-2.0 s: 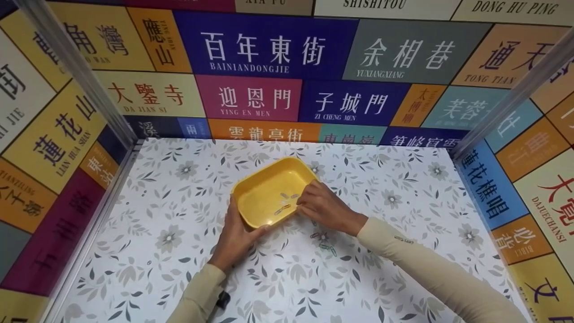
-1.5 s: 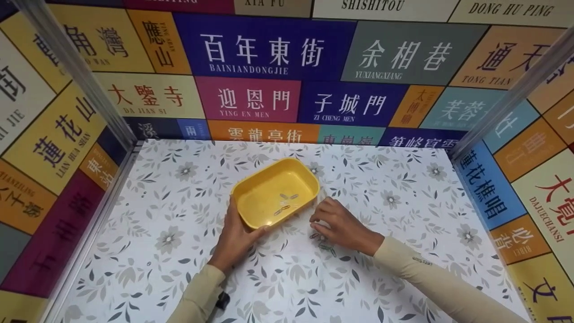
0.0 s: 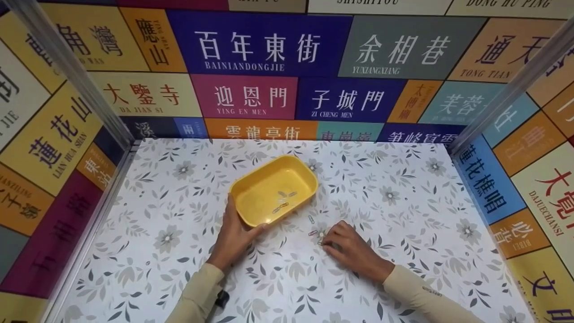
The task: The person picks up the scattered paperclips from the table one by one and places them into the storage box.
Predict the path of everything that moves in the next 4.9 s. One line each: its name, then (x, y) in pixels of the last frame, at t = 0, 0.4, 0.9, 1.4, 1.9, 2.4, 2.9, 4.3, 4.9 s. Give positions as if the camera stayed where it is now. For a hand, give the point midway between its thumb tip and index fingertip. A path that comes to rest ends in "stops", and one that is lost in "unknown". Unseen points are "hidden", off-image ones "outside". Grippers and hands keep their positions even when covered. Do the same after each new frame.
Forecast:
green paperclip: (322, 245) (321, 244) (322, 244) (321, 245) (322, 245) (319, 241) (314, 235) (301, 217) (297, 207)
right hand: (328, 242) (329, 241) (329, 241) (329, 242) (331, 240) (326, 236) (323, 232) (309, 214) (306, 205)

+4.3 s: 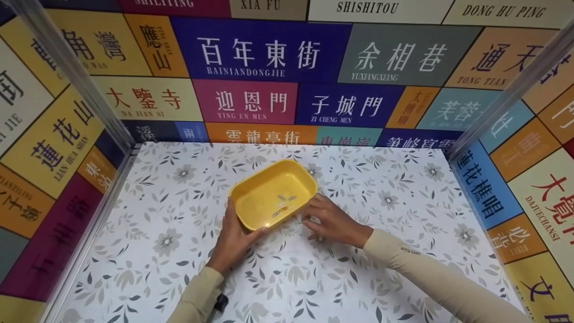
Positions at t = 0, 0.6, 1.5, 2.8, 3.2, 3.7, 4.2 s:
green paperclip: (300, 221) (297, 211) (290, 202) (289, 190) (288, 191) (286, 191) hidden
right hand: (308, 218) (305, 209) (299, 198) (294, 186) (294, 186) (291, 187) (290, 196)

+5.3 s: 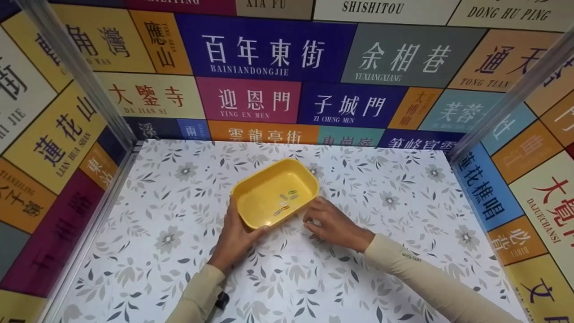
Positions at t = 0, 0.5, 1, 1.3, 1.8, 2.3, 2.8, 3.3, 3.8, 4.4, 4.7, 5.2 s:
red paperclip: (314, 236) (314, 236) (314, 236) (314, 236) (313, 236) (313, 235) (313, 234) (313, 233) (309, 229) (304, 225) (301, 222) (297, 217)
right hand: (310, 220) (320, 226) (321, 234) (321, 233) (320, 234) (320, 233) (320, 232) (320, 232) (319, 228) (313, 223) (310, 220) (303, 214)

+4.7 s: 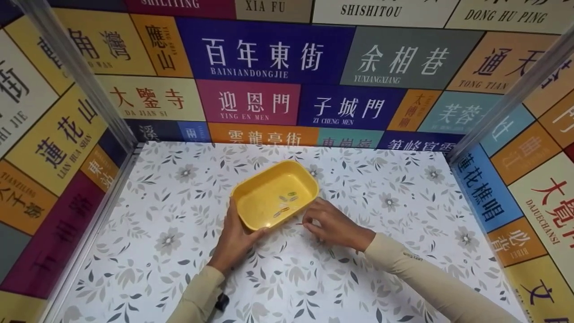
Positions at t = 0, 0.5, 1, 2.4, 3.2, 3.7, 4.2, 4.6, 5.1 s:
red paperclip: (300, 223) (296, 219) (292, 216) (277, 207) (269, 209) (271, 213) stops
right hand: (309, 222) (303, 216) (299, 214) (285, 201) (277, 204) (276, 207) (284, 207) (292, 219) (305, 226)

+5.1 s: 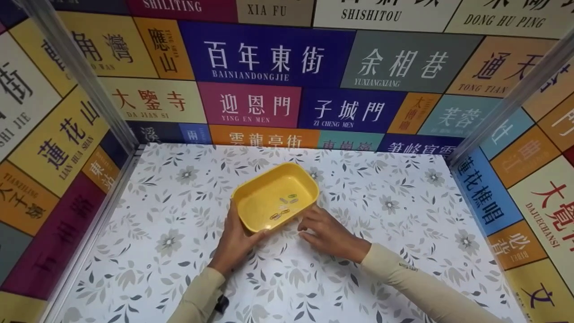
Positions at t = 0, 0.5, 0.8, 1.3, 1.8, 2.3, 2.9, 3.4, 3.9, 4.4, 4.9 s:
right hand: (305, 228) (321, 225) (330, 223) (335, 223) (332, 223) (321, 226) (317, 226) (317, 225) (319, 228) (320, 224) (319, 220)

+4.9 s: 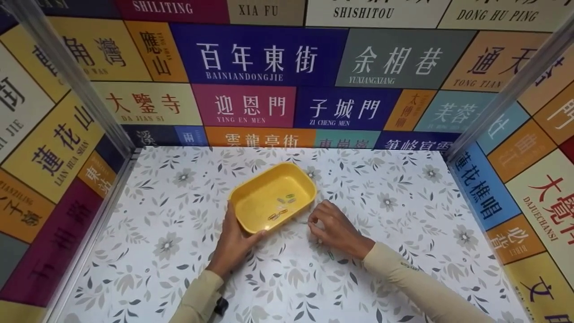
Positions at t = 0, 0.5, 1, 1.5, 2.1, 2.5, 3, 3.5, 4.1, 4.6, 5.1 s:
green paperclip: (307, 223) (301, 220) (299, 217) (294, 212) (288, 210) (285, 205) (281, 200) (274, 205) stops
right hand: (317, 220) (312, 216) (307, 211) (304, 208) (299, 204) (296, 200) (292, 195) (284, 200) (276, 202) (277, 199) (287, 201)

